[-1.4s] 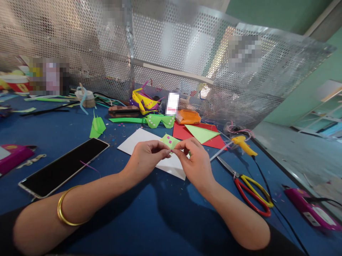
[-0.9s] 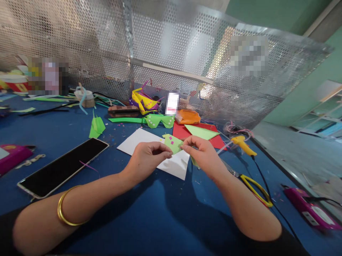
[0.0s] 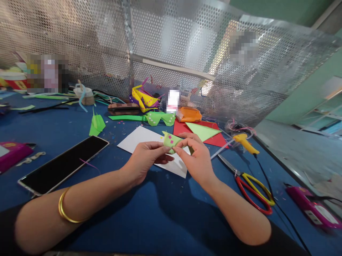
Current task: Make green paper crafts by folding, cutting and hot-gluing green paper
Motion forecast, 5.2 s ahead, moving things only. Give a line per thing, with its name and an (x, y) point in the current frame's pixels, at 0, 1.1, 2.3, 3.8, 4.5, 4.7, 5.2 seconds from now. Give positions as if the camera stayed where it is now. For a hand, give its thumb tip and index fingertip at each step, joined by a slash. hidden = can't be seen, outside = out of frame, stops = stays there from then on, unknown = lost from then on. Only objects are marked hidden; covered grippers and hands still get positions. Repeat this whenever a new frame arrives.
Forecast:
light green paper glasses with pink dots: (176, 142) (179, 144) (186, 151) (172, 124) (172, 130) (173, 131) (175, 131)
left hand: (174, 146)/(173, 149) (175, 147)/(173, 149) (176, 151)/(174, 153) (161, 133)/(158, 133) (163, 133)/(160, 133) (164, 134)/(162, 134) (169, 138)/(167, 137)
right hand: (176, 146)/(177, 149) (180, 144)/(181, 140) (186, 145)/(184, 143) (195, 130)/(193, 135) (186, 136)/(185, 135) (190, 135)/(191, 136) (191, 134)/(190, 136)

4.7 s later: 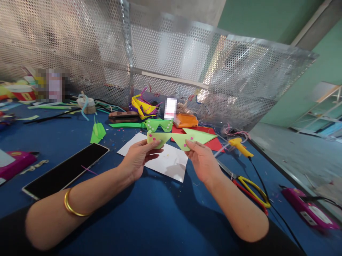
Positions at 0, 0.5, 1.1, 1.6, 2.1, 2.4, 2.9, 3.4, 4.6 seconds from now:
light green paper glasses with pink dots: (170, 137) (172, 137) (174, 137) (184, 132) (181, 133) (178, 136) (176, 136) (176, 135) (162, 117)
left hand: (162, 140)/(160, 140) (166, 144)/(165, 143) (165, 143)/(163, 142) (155, 137)/(155, 140) (154, 134)/(153, 140) (157, 134)/(155, 134) (164, 141)/(161, 141) (162, 141)/(160, 141) (167, 155)/(165, 154)
right hand: (186, 140)/(187, 142) (187, 140)/(187, 142) (190, 139)/(191, 140) (199, 134)/(201, 137) (197, 135)/(199, 138) (193, 137)/(194, 139) (192, 137)/(195, 140) (196, 135)/(195, 135) (168, 113)/(166, 115)

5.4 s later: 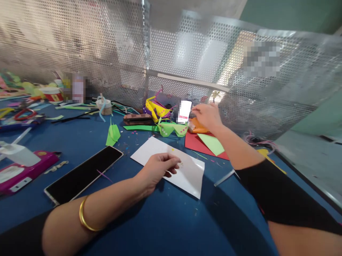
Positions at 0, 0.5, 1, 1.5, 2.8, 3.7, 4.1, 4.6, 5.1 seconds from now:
light green two-pointed paper sheet: (212, 144) (222, 143) (232, 151) (275, 182) (247, 176) (244, 179) (239, 182) (236, 159) (234, 152)
left hand: (182, 159)/(179, 164) (187, 159)/(179, 166) (196, 164)/(190, 152) (207, 156)/(201, 145) (211, 178)/(199, 148) (230, 211)/(213, 166) (229, 204)/(218, 180) (187, 154)/(185, 150) (184, 152)/(184, 149)
right hand: (195, 111)/(191, 113) (215, 152)/(217, 148) unknown

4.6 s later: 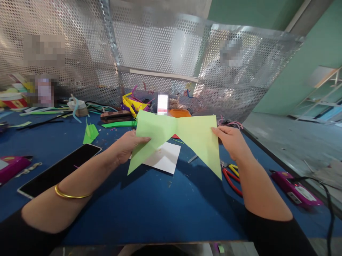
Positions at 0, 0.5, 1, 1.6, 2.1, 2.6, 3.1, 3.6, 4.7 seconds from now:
light green two-pointed paper sheet: (177, 130) (177, 127) (179, 138) (195, 125) (203, 140) (164, 136) (163, 142) (167, 142) (163, 142)
left hand: (155, 139)/(155, 136) (153, 138)/(154, 135) (152, 143)/(153, 139) (135, 114)/(129, 105) (165, 143)/(171, 146) (157, 137)/(156, 131) (159, 143)/(154, 136) (163, 150)/(159, 145) (171, 153)/(172, 148)
right hand: (211, 129)/(214, 137) (212, 128)/(215, 136) (201, 137)/(202, 134) (211, 131)/(204, 129) (187, 145)/(184, 149) (185, 144)/(176, 142) (172, 153)/(175, 148) (176, 147)/(177, 145) (158, 167)/(157, 144)

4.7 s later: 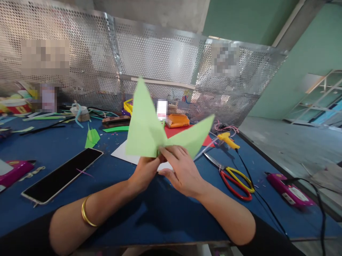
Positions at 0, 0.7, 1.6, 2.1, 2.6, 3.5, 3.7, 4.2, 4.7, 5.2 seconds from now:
light green two-pointed paper sheet: (163, 145) (160, 144) (174, 138) (173, 137) (170, 139) (162, 146) (159, 144) (153, 140) (155, 141) (147, 136)
scissors with red and yellow handles: (229, 175) (229, 175) (229, 175) (229, 175) (229, 175) (229, 175) (229, 175) (226, 173) (227, 177) (205, 185)
left hand: (171, 156)/(171, 151) (155, 144)/(156, 141) (163, 147)/(158, 151) (163, 148)/(157, 153) (159, 145)/(155, 154) (165, 153)/(162, 151) (162, 151)/(159, 150) (158, 146)/(155, 146) (160, 146)/(155, 145) (154, 142)/(153, 139)
right hand: (159, 169)/(158, 148) (193, 137)/(194, 133) (195, 137)/(198, 133) (195, 138)/(198, 132) (194, 138)/(196, 133) (187, 146)/(186, 141) (194, 139)/(191, 140) (233, 176)/(231, 173) (239, 185)/(230, 165) (209, 207)/(194, 174)

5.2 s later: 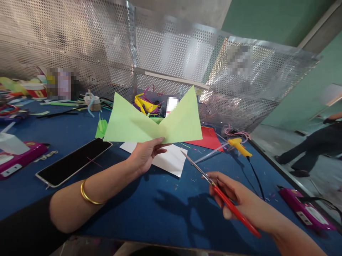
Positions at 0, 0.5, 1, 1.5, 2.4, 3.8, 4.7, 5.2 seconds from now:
light green two-pointed paper sheet: (158, 132) (155, 132) (158, 134) (160, 135) (160, 134) (161, 134) (165, 137) (170, 141)
scissors with red and yellow handles: (218, 191) (202, 164) (201, 163) (202, 164) (202, 164) (202, 164) (200, 165) (198, 166)
left hand: (165, 139)/(164, 136) (165, 138)/(160, 136) (168, 140)/(164, 140) (170, 140)/(165, 141) (170, 140)/(165, 139) (169, 140)/(165, 140) (171, 139)/(169, 141) (173, 144)/(169, 143)
right hand: (219, 214)/(203, 177) (195, 175)/(190, 158) (196, 170)/(188, 158) (198, 170)/(190, 160) (198, 170)/(188, 161) (195, 170)/(188, 163) (193, 170)/(185, 164) (191, 173)/(187, 164)

